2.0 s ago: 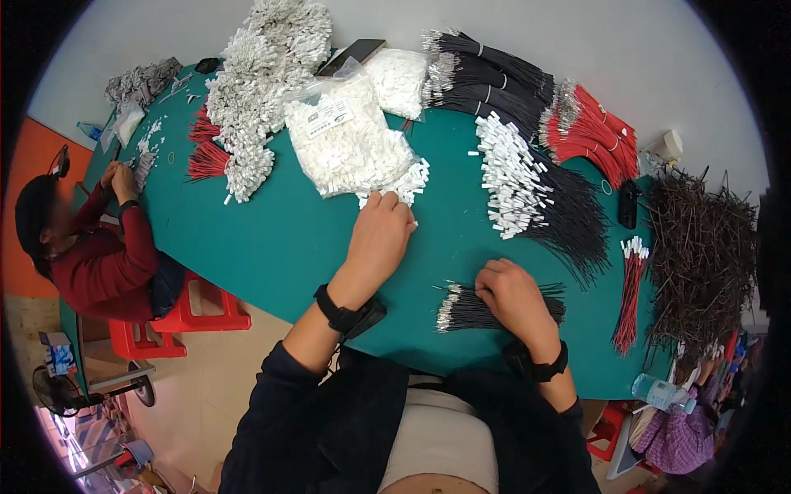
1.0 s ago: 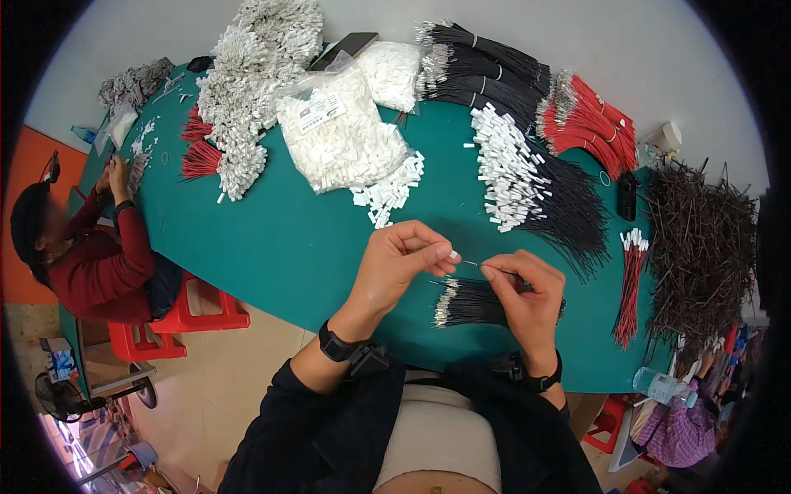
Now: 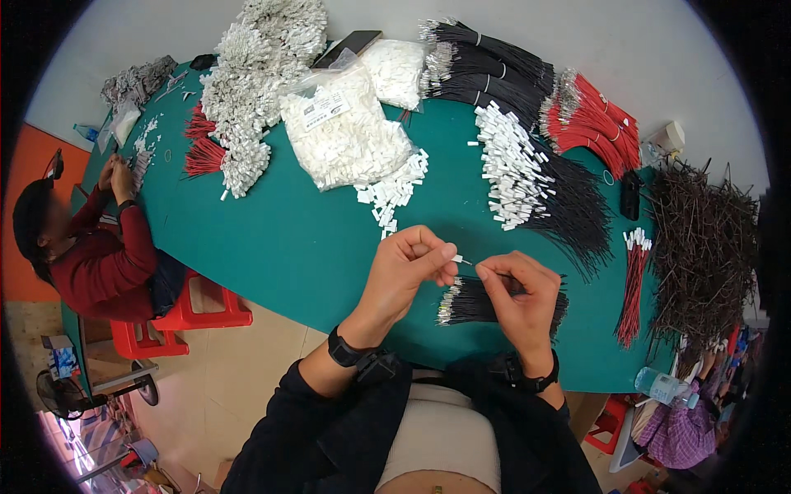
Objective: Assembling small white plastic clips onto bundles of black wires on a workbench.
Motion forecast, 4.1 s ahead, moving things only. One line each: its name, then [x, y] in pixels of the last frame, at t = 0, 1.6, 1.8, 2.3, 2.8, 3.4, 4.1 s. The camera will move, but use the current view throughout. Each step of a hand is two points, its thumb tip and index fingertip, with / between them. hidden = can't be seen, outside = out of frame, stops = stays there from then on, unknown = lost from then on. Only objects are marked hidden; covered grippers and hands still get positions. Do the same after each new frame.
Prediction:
small white plastic clip: [457, 258] [455, 261] [456, 262] [492, 227] hidden hidden hidden
black wire with metal terminal: [504, 277] [493, 275] [495, 274] [538, 247] hidden hidden hidden
small white plastic clip: hidden hidden hidden hidden [394, 224] [457, 247] [463, 252]
left hand: [449, 244]/[444, 254] [448, 247]/[445, 259] [450, 246]/[446, 256] [396, 222]/[396, 221] [395, 230]/[396, 214] [448, 244]/[444, 243] [455, 253]/[462, 244]
right hand: [482, 268]/[484, 266] [469, 266]/[471, 264] [471, 265]/[470, 263] [517, 243]/[518, 232] [470, 288]/[471, 281] [488, 265]/[487, 262] [489, 264]/[492, 258]

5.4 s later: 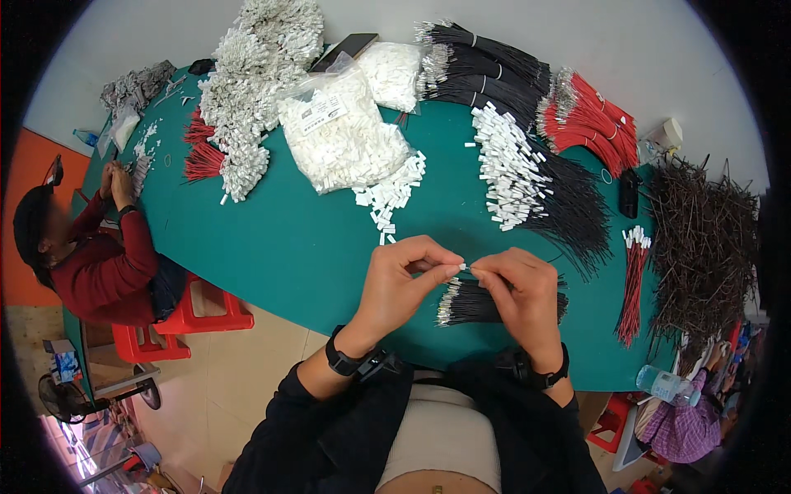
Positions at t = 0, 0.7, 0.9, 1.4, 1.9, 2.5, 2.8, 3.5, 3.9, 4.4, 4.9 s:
small white plastic clip: hidden hidden hidden hidden [405, 222] [457, 249] [457, 254] [456, 251] [455, 249] [444, 238] [454, 251]
left hand: [454, 266]/[455, 261] [456, 264]/[458, 258] [453, 266]/[455, 260] [376, 233]/[375, 220] [402, 228]/[400, 220] [452, 253]/[463, 240] [453, 258]/[463, 245] [441, 243]/[445, 240] [441, 244]/[443, 244] [436, 239]/[446, 224] [442, 245]/[454, 243]
right hand: [480, 271]/[480, 267] [480, 269]/[477, 262] [472, 271]/[472, 263] [497, 259]/[499, 247] [474, 281]/[475, 278] [488, 263]/[490, 257] stops

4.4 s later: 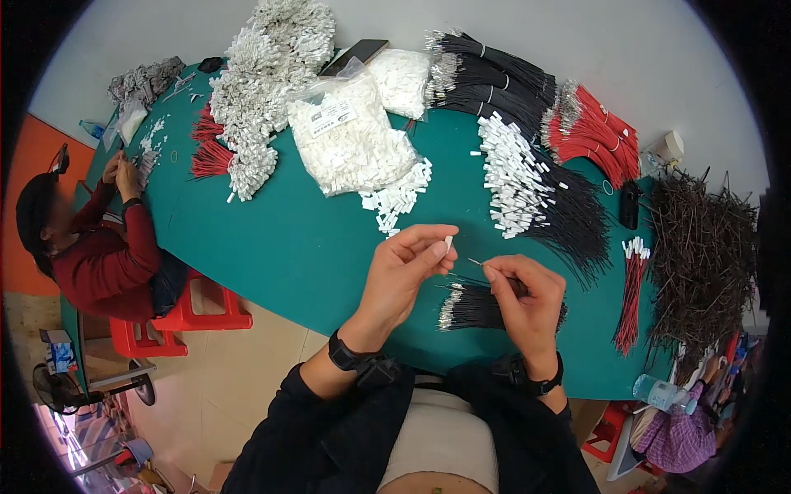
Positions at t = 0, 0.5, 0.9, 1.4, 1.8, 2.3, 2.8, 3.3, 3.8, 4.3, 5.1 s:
small white plastic clip: [449, 243] [459, 256] [459, 260] [463, 268] [464, 272] [461, 271] [465, 278] [452, 276] hidden hidden hidden
black wire with metal terminal: [509, 278] [508, 279] [506, 281] [504, 283] [504, 284] [501, 285] [500, 291] [499, 286] hidden hidden hidden
small white plastic clip: hidden hidden hidden hidden hidden hidden hidden hidden hidden [431, 246] [457, 258]
left hand: [442, 244]/[452, 230] [447, 250]/[459, 249] [449, 252]/[453, 255] [453, 262]/[454, 262] [453, 271]/[456, 264] [453, 271]/[456, 266] unknown
right hand: [490, 270]/[491, 266] [489, 269]/[490, 265] [486, 274]/[488, 269] [482, 276]/[483, 271] [481, 279]/[482, 273] [480, 278]/[480, 276] [478, 282]/[477, 279] [499, 283]/[498, 278] [477, 293]/[480, 285] [474, 293]/[477, 288] [486, 279]/[488, 273]

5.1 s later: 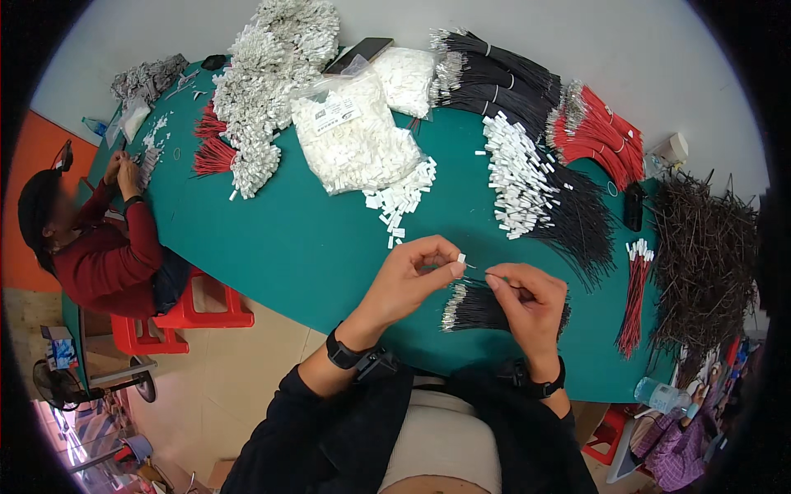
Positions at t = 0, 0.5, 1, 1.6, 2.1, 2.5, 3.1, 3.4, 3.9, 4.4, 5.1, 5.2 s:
small white plastic clip: [461, 258] [458, 265] [456, 259] [461, 261] [459, 261] [461, 269] [466, 275] [462, 282] hidden hidden hidden hidden
black wire with metal terminal: hidden hidden hidden hidden hidden hidden hidden hidden hidden [508, 296] [520, 282] [518, 283]
left hand: [462, 267]/[460, 267] [460, 274]/[461, 272] [448, 249]/[462, 257] [449, 257]/[457, 250] [454, 265]/[458, 250] [453, 275]/[457, 261] [458, 277]/[462, 269] [452, 278]/[455, 269] [370, 212]/[369, 203] [375, 217]/[373, 215] [458, 260]/[470, 253] [456, 261]/[467, 253]
right hand: [490, 280]/[492, 274] [491, 278]/[493, 272] [491, 278]/[495, 273] [491, 278]/[493, 272] [491, 280]/[494, 274] [488, 280]/[492, 274] [483, 283]/[484, 274] [481, 285]/[481, 277] [490, 292]/[492, 283] [488, 296]/[488, 288] [502, 274]/[502, 264] [499, 275]/[500, 265]

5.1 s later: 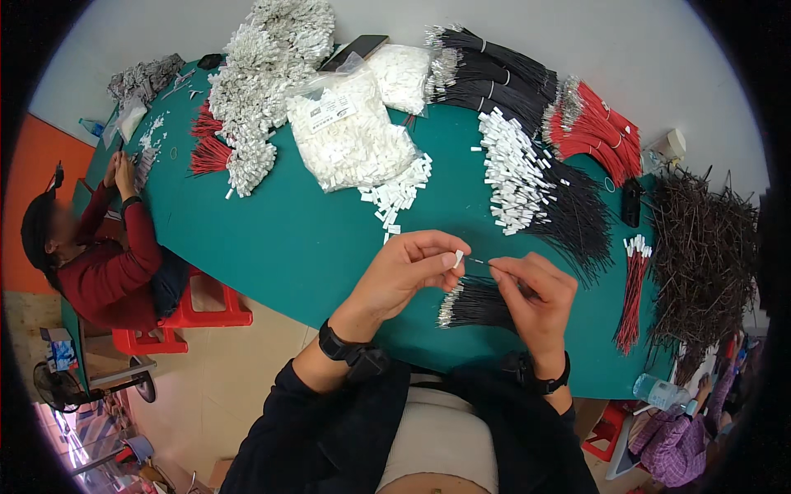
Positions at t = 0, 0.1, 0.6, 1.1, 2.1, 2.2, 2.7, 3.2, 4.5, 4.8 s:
small white plastic clip: [459, 258] [457, 259] [459, 253] [462, 254] [462, 262] [463, 264] [464, 271] [497, 241] hidden hidden
black wire with metal terminal: [515, 278] [513, 278] [515, 277] [514, 278] [509, 281] [507, 281] [504, 285] [542, 256] hidden hidden
small white plastic clip: hidden hidden hidden hidden hidden hidden hidden hidden [430, 228] [446, 243]
left hand: [453, 256]/[465, 249] [451, 256]/[462, 249] [450, 249]/[453, 243] [451, 252]/[458, 245] [454, 265]/[456, 253] [455, 266]/[457, 254] [455, 271]/[457, 263] [413, 245]/[412, 235] [430, 232]/[435, 220] [447, 244]/[453, 234]
right hand: [497, 269]/[497, 260] [494, 270]/[495, 261] [493, 268]/[495, 263] [495, 268]/[497, 260] [487, 273]/[488, 263] [486, 274]/[487, 264] [481, 276]/[481, 270] [520, 250]/[520, 236] [488, 289]/[488, 281] [503, 276]/[504, 277]

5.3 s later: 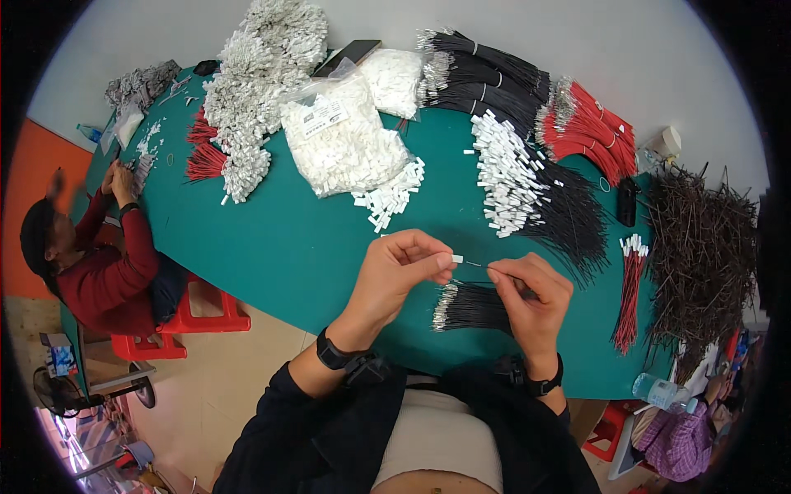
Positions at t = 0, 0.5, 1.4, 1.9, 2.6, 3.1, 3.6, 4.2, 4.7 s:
small white plastic clip: [457, 258] [456, 262] [462, 277] [458, 276] hidden hidden hidden hidden hidden
small white plastic clip: hidden hidden hidden hidden [395, 246] [440, 253] [450, 264] [450, 266] [452, 273]
black wire with metal terminal: hidden hidden hidden hidden [490, 294] [502, 285] [504, 280] [502, 284] [497, 285]
left hand: [446, 256]/[448, 253] [444, 256]/[445, 257] [451, 273]/[447, 274] [433, 265]/[433, 262] [389, 245]/[390, 238] [434, 259]/[439, 244] [443, 268]/[449, 256] [443, 270]/[447, 258] [443, 276]/[446, 267]
right hand: [493, 271]/[496, 266] [491, 274]/[493, 268] [483, 280]/[484, 270] [489, 273]/[489, 268] [477, 295]/[479, 289] [481, 286]/[485, 278] [484, 274]/[486, 267] [481, 276]/[483, 272] [472, 276]/[473, 272]

